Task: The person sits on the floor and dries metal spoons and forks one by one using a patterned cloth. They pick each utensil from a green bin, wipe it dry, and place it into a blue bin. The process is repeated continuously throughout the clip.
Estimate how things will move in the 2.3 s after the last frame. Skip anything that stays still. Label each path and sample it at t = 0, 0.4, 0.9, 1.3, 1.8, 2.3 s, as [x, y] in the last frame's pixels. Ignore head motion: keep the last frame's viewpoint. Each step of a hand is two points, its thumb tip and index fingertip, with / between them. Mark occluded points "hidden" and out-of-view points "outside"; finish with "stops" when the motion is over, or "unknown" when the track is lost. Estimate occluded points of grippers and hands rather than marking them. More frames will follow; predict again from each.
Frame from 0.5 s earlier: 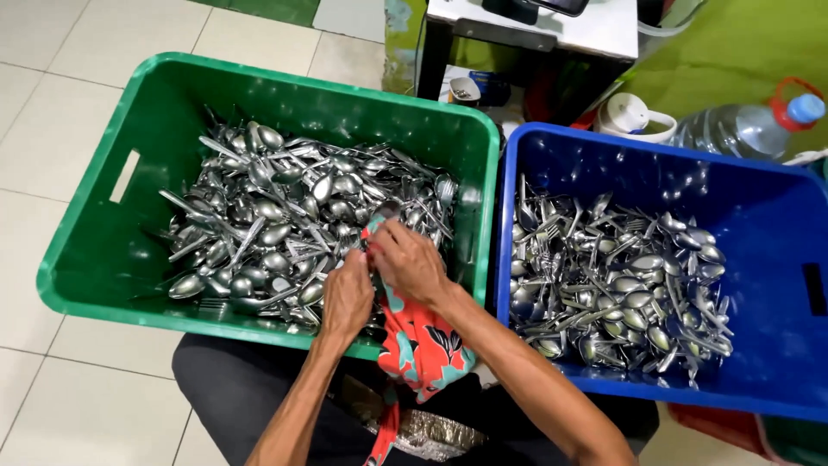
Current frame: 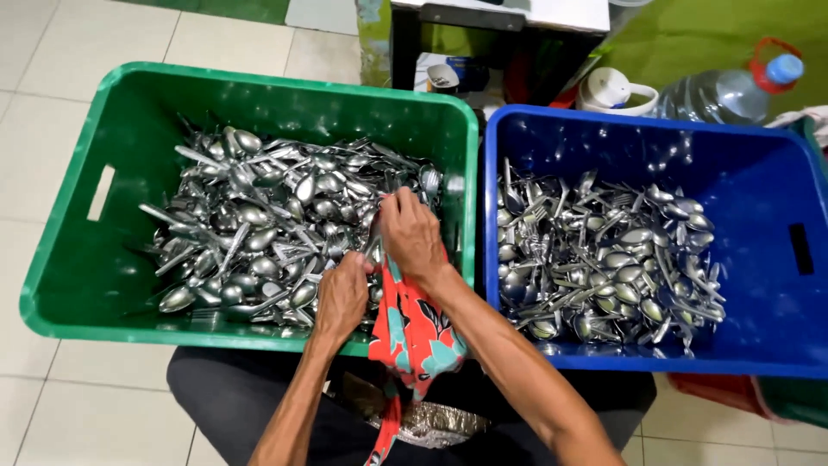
metal spoon: [375, 237] [368, 234] [374, 224] [378, 219] [342, 227] [350, 225]
left hand: [360, 260]/[367, 272] [353, 257]/[361, 270] [371, 250]/[381, 271] [360, 227]/[350, 224] [326, 181]/[342, 175] [328, 184]/[365, 185]
right hand: [388, 210]/[391, 214] [386, 212]/[385, 209] [367, 221]/[363, 220] [366, 227]/[367, 238] [358, 254]/[367, 275] [358, 244]/[353, 243]

